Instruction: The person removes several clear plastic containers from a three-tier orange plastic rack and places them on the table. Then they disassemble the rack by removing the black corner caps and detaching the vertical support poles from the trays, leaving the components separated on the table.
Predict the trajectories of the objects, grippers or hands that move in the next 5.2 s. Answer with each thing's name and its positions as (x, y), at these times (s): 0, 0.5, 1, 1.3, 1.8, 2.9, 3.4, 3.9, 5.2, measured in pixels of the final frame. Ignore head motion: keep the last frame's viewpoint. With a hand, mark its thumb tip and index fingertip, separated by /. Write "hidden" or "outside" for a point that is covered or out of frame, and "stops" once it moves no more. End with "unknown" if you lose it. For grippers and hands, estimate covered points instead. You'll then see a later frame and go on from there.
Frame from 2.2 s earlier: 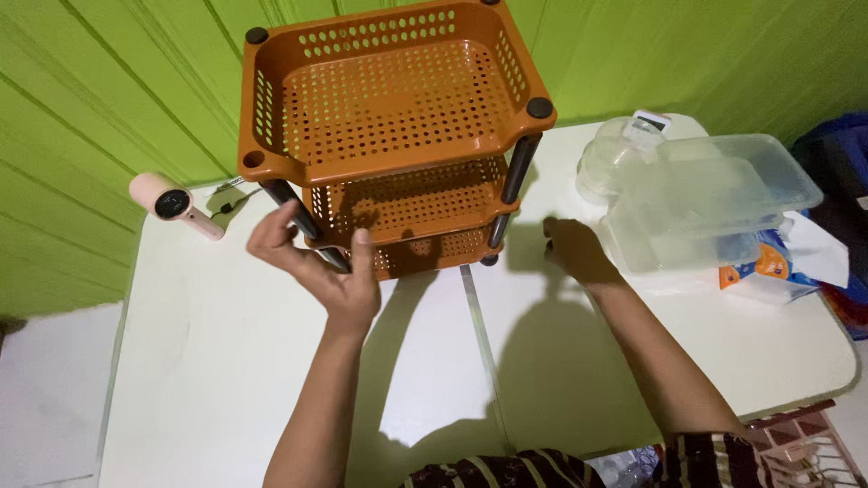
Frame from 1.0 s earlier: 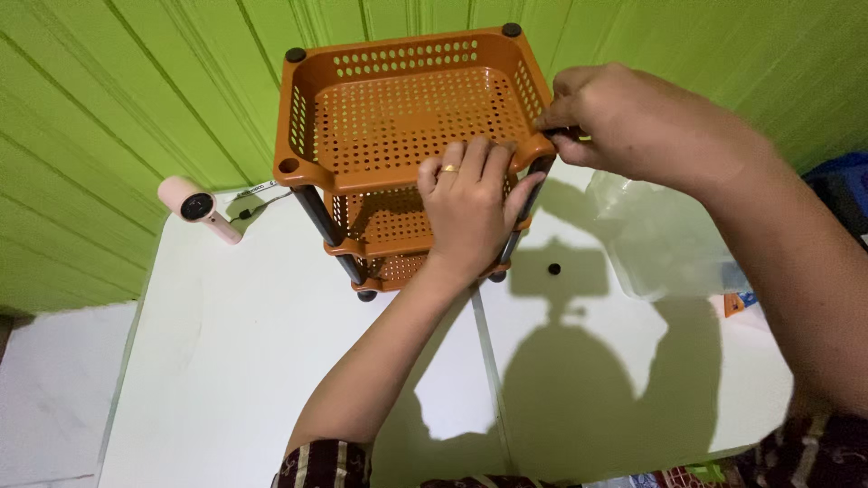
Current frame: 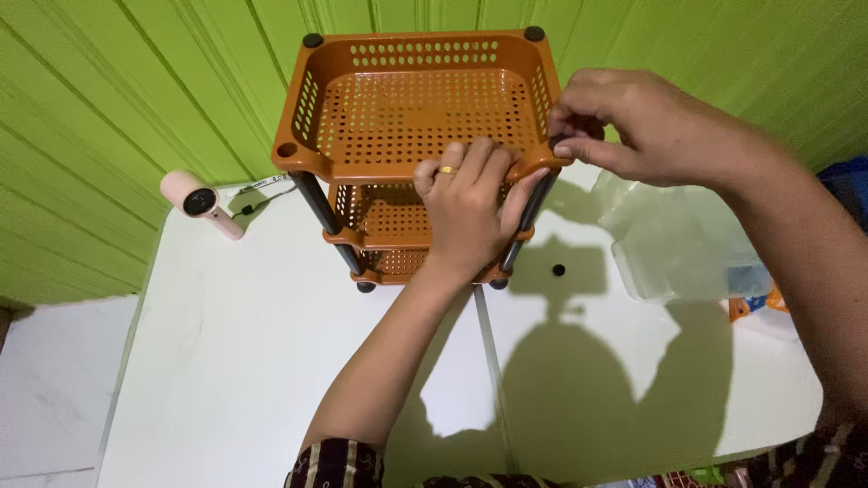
orange tiered plastic rack: (423, 197) (429, 197) (427, 200) (429, 202) (443, 196) (434, 196) (442, 201) (450, 215) (450, 215)
orange perforated tray: (422, 111) (430, 107) (427, 112) (432, 110) (435, 109) (449, 102) (454, 102) (450, 126) (450, 126)
black corner cap: (313, 41) (313, 41) (313, 41) (313, 41) (313, 41) (244, 54) (270, 58) hidden (597, 268)
black corner cap: (560, 144) (614, 116) stops
left hand: (540, 171)/(511, 159) (520, 202)/(494, 181) (517, 217)/(489, 165) (281, 124)/(306, 126) (376, 202)/(363, 190) (336, 101)/(328, 69) (339, 105)/(334, 80) (314, 119)/(298, 86) (383, 249)/(374, 216)
right hand: (561, 155)/(557, 130) (578, 45)/(571, 23) (533, 46)/(561, 39) (548, 70)/(560, 45) (421, 15)/outside (278, 58)/(307, 54) (273, 50)/(318, 60) (439, 53)/(478, 120) (585, 266)/(585, 260)

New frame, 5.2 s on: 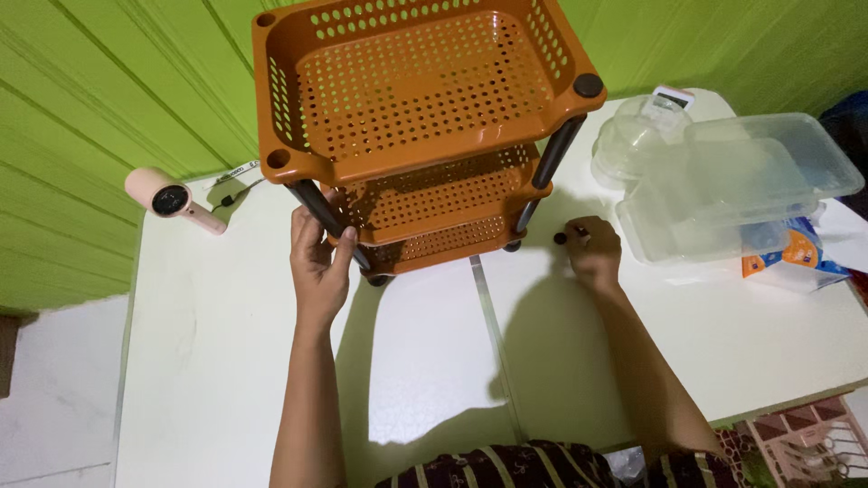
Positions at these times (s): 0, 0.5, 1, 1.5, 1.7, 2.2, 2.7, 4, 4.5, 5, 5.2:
black corner cap: (587, 85) (587, 85) (587, 85) (529, 105) (546, 107) (587, 113) (626, 118) (560, 225) stops
left hand: (351, 229)/(338, 195) (342, 228)/(333, 210) (312, 217)/(231, 213) (529, 168)/(478, 130) (529, 166)/(477, 132) (530, 163)/(473, 131) (514, 191)/(475, 140) (470, 265)/(464, 257) (525, 219)/(474, 129) (538, 156)/(461, 94) (539, 158)/(461, 101)
right hand: (571, 231)/(571, 225) (586, 215)/(583, 209) (586, 98)/(572, 119) (481, 85)/(508, 102) (475, 84)/(513, 99) (478, 113)/(513, 117) (624, 67)/(633, 112) (560, 230)/(558, 221) (592, 40)/(587, 32) outside outside

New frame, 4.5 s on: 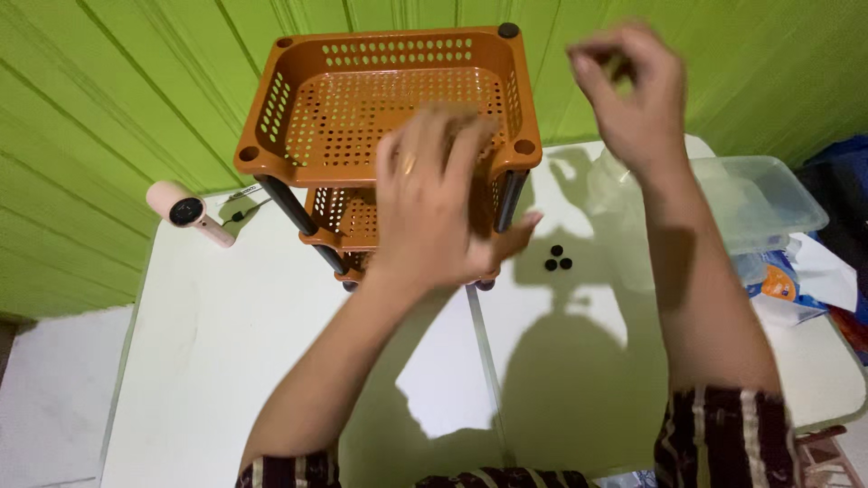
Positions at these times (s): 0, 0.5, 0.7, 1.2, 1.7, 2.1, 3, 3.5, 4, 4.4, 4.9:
black corner cap: (507, 30) outside outside (535, 91) (567, 162) (588, 208) (572, 245) (560, 232) stops
left hand: (521, 224)/(477, 141) (534, 169)/(466, 112) (536, 171)/(465, 118) (544, 171)/(469, 117) (550, 174)/(485, 90) (450, 238)/(439, 215) (394, 252)/(391, 246) (300, 180)/(260, 160) (294, 176)/(284, 156) (289, 165)/(287, 153) (297, 164)/(293, 151)
right hand: (585, 69)/(580, 62) outside/(496, 0) outside/(500, 4) (477, 5)/(501, 17) outside/(577, 4) (583, 183)/(577, 209) (572, 244)/(568, 239) (531, 151)/(538, 146) (291, 202)/(237, 139) (295, 177)/(240, 143) (300, 170)/(250, 144)

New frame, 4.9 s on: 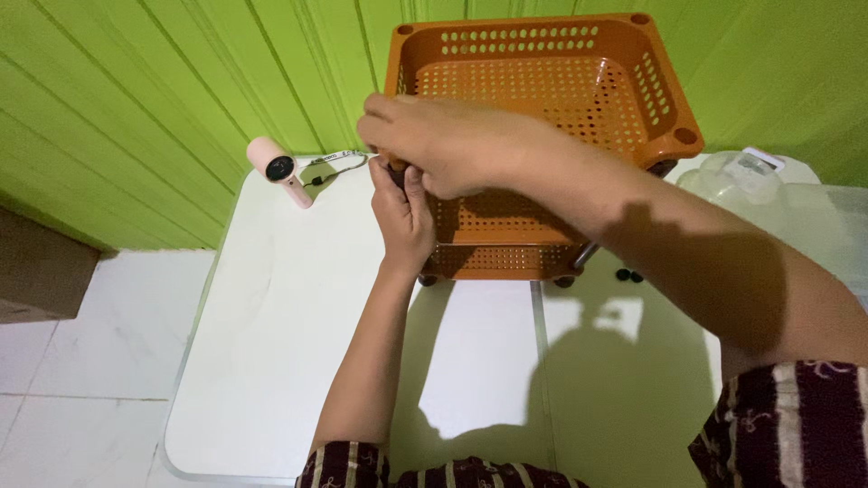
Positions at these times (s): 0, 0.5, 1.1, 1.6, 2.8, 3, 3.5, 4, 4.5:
orange perforated tray: (536, 100) (536, 100) (536, 100) (536, 100) (531, 108) (523, 105) (518, 107) (521, 100) (538, 109)
left hand: (411, 167)/(405, 153) (410, 187)/(359, 158) (593, 190)/(604, 157) (591, 185)/(608, 149) (389, 61)/(408, 67) (377, 52)/(406, 50) (369, 43)/(394, 48) (371, 35)/(395, 37) (394, 114)/(396, 100)
right hand: (417, 174)/(378, 145) (696, 144)/(722, 111) (660, 178)/(657, 164) (658, 168)/(665, 149) (659, 58)/(639, 45) (658, 55)/(628, 42) (655, 47)/(618, 49) (647, 39)/(629, 20) (686, 117)/(688, 78)

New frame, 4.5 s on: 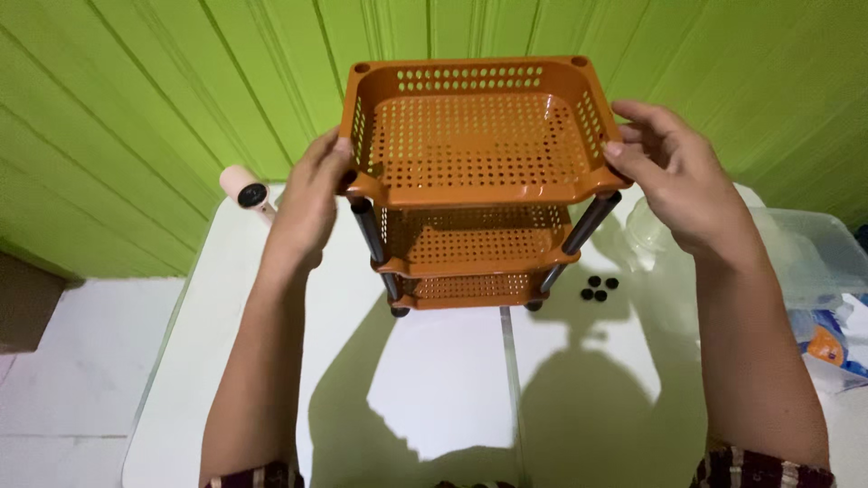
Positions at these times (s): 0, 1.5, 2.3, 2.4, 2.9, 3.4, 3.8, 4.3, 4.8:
orange tiered plastic rack: (475, 244) (475, 244) (475, 244) (475, 244) (456, 230) stops
orange perforated tray: (477, 134) (263, 300) (247, 308) stops
left hand: (339, 138)/(346, 123) (174, 315)/(171, 313) (325, 274)/(296, 234) (361, 268)/(336, 225) (381, 280)/(367, 243) (376, 276)/(365, 231) (376, 275)/(366, 233) (378, 277)/(369, 237) (379, 275)/(368, 242)
right hand: (615, 142)/(617, 105) (322, 348)/(330, 302) (379, 246)/(370, 248) (379, 221)/(369, 214) (351, 246)/(360, 219) (353, 256)/(363, 244) (347, 259)/(373, 248) (355, 260)/(367, 242) (357, 261)/(365, 250)

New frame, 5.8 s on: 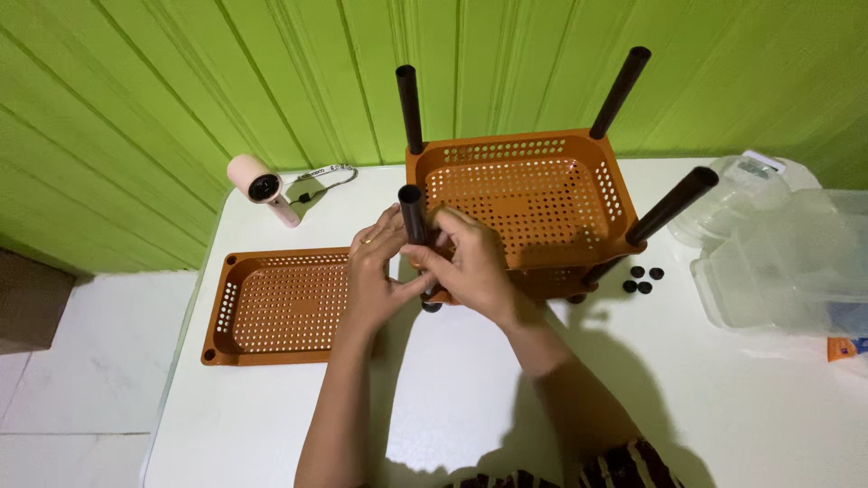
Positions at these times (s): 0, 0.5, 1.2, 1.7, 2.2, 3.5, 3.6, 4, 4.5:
black support pole: (415, 221) (578, 241) (669, 266) (694, 269) stops
left hand: (434, 272)/(421, 233) (443, 276)/(408, 208) (515, 294)/(507, 271) (523, 279)/(515, 256) (559, 280)/(547, 241) (563, 276)/(550, 248) stops
right hand: (412, 253)/(422, 245) (542, 279)/(554, 232) (673, 284)/(676, 267) (722, 240)/(711, 239) (615, 224)/(640, 218) (625, 241)/(640, 221) (618, 241)/(641, 229) (632, 246)/(631, 223) (642, 242)/(645, 226)

